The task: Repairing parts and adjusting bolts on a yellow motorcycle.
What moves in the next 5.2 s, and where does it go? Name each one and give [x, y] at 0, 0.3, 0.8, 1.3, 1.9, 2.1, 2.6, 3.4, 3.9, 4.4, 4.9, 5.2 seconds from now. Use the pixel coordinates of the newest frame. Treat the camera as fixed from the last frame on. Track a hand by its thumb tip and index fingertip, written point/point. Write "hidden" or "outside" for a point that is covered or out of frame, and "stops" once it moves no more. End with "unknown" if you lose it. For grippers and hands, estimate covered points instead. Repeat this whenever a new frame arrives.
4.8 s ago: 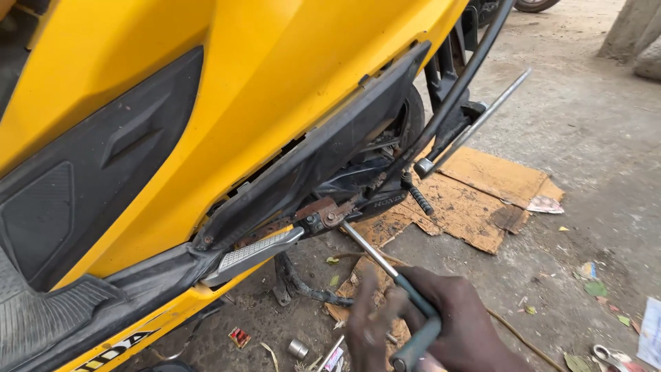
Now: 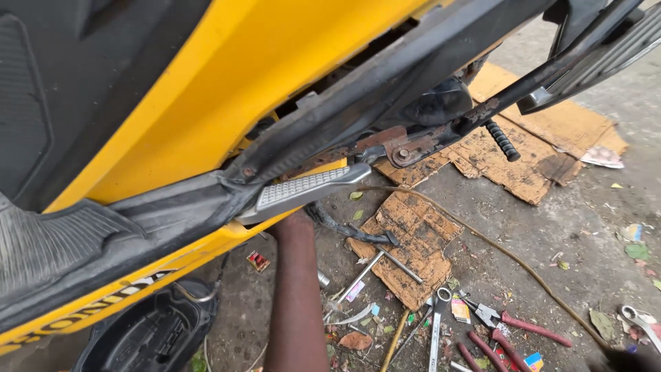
left hand: [266, 193]/[272, 185] [277, 190]/[284, 182] [268, 185]/[275, 181] [305, 180]/[305, 176] [274, 170]/[271, 168] [269, 164]/[271, 161] [278, 170]/[288, 159] [275, 170]/[283, 162] [287, 169]/[291, 167] [342, 171]/[338, 173] [347, 158]/[339, 164] [343, 166]/[333, 164]

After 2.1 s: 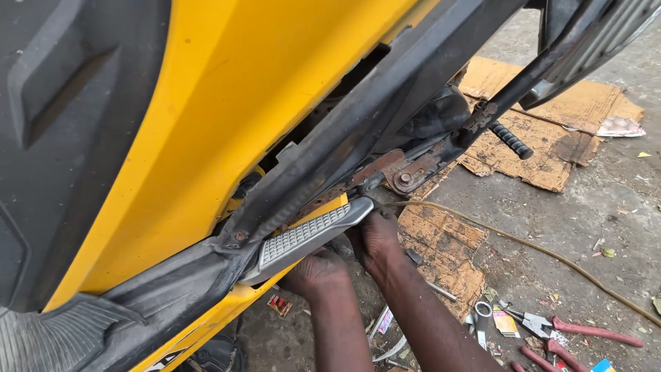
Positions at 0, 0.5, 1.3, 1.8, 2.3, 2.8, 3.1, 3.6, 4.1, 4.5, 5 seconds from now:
left hand: [259, 238]/[263, 230] [272, 238]/[281, 223] [268, 242]/[276, 228] [280, 239]/[285, 233] [339, 223]/[336, 224] [343, 206]/[336, 211] [341, 214]/[330, 212] [351, 206]/[338, 206] [334, 201]/[346, 197] [358, 201]/[351, 199] [369, 197]/[353, 201]
right hand: [356, 205]/[352, 200] [359, 212]/[352, 200] [362, 205]/[355, 196] [369, 201]/[373, 197] [372, 196]/[374, 192] [431, 250]/[423, 250] outside/[553, 367] [513, 348]/[507, 336] [443, 237]/[446, 242] [379, 211]/[380, 208] [395, 213]/[397, 202]

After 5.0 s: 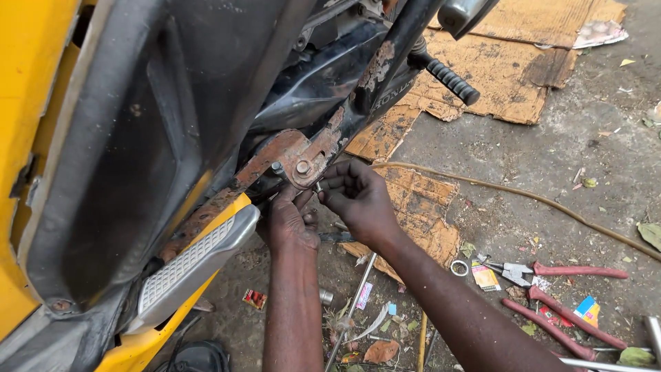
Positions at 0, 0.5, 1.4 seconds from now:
right hand: [326, 193]/[327, 179] [321, 191]/[324, 163] [312, 188]/[316, 181]

